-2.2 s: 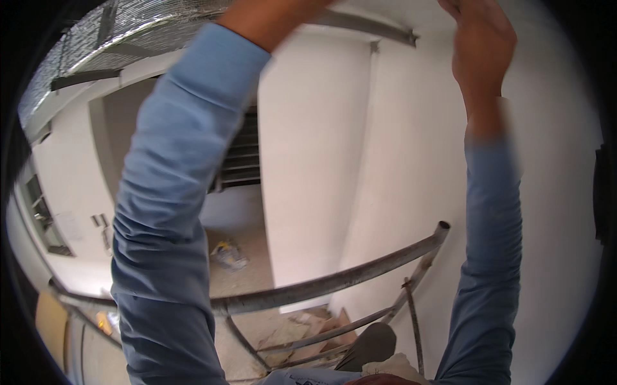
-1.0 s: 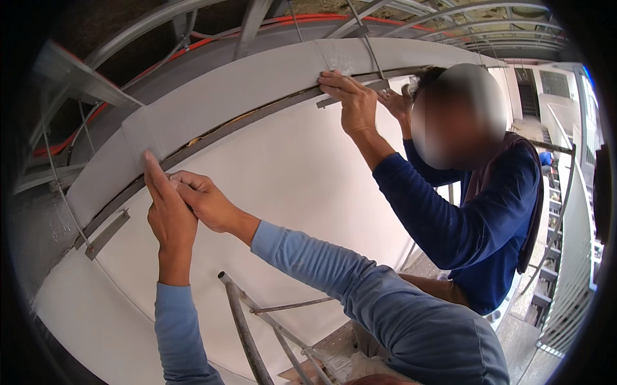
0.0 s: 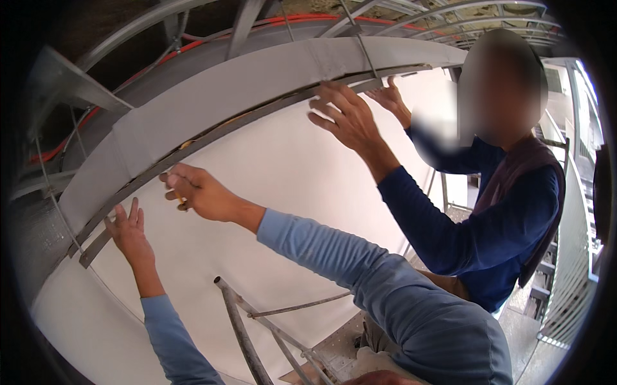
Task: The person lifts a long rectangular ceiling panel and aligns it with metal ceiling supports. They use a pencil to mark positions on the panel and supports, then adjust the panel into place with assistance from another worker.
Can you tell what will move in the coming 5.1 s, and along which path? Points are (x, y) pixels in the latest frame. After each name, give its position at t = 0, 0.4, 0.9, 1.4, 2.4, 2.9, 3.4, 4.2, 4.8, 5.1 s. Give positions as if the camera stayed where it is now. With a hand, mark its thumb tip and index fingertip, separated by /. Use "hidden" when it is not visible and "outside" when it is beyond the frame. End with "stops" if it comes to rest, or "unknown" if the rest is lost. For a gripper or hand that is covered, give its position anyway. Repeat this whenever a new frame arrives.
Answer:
long foil-faced dark foam insulation panel: (241, 120) (219, 134) (185, 152) (168, 162) (139, 183) (126, 194) (130, 193) (132, 186) (158, 173) (158, 172)
yellow pencil: (181, 202) (154, 170) (174, 111) (130, 152) (89, 193) (82, 224) (84, 227) (81, 226) (104, 183) (129, 152)
left hand: (118, 204)/(108, 217) (120, 203)/(110, 219) (122, 199)/(145, 189) (123, 198)/(117, 212) (128, 198)/(99, 231) (132, 197)/(99, 225) stops
right hand: (173, 170)/(172, 187) (170, 172)/(151, 160) (177, 97)/(184, 99) (132, 138)/(131, 134) (91, 184)/(90, 183) (90, 212)/(92, 213) (93, 213)/(92, 216) (86, 212)/(87, 213) (103, 167)/(101, 171) (119, 136)/(118, 138)

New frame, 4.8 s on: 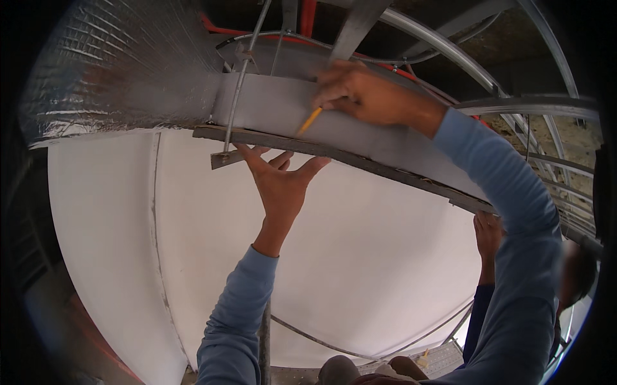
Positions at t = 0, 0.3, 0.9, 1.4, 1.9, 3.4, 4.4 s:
long foil-faced dark foam insulation panel: (366, 166) (368, 165) (326, 152) (357, 158) (287, 124) (355, 118) (401, 129)
yellow pencil: (310, 119) (387, 136) (226, 115) (379, 133) (355, 272) (274, 124) (307, 113)
left hand: (325, 159)/(240, 143) (325, 158)/(244, 141) (330, 160)/(244, 142) (324, 159)/(238, 137) (301, 147)/(234, 123) (298, 140)/(264, 115) (299, 144)/(262, 118)
right hand: (327, 108)/(317, 107) (394, 116)/(387, 114) (249, 109)/(246, 110) (389, 112)/(377, 110) (367, 268)/(368, 266) (283, 123)/(277, 114) (316, 110)/(312, 99)

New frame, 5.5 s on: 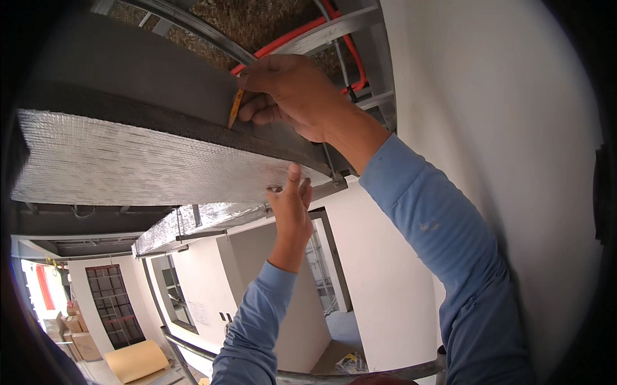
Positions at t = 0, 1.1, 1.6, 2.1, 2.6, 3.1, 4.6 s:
long foil-faced dark foam insulation panel: (154, 159) (211, 172) (217, 173) (228, 174) (228, 174) (192, 171) (225, 179)
yellow pencil: (235, 108) (283, 137) (291, 141) (298, 144) (305, 148) (275, 129) (331, 131)
left hand: (297, 164)/(279, 177) (286, 167)/(279, 173) (286, 167)/(279, 173) (291, 168)/(282, 175) (292, 168)/(281, 176) (292, 168)/(283, 175) (284, 171)/(266, 172)
right hand: (239, 80)/(240, 84) (286, 121)/(285, 121) (305, 144)/(305, 143) (316, 154)/(312, 148) (305, 133)/(304, 134) (273, 105)/(274, 105) (333, 130)/(332, 125)

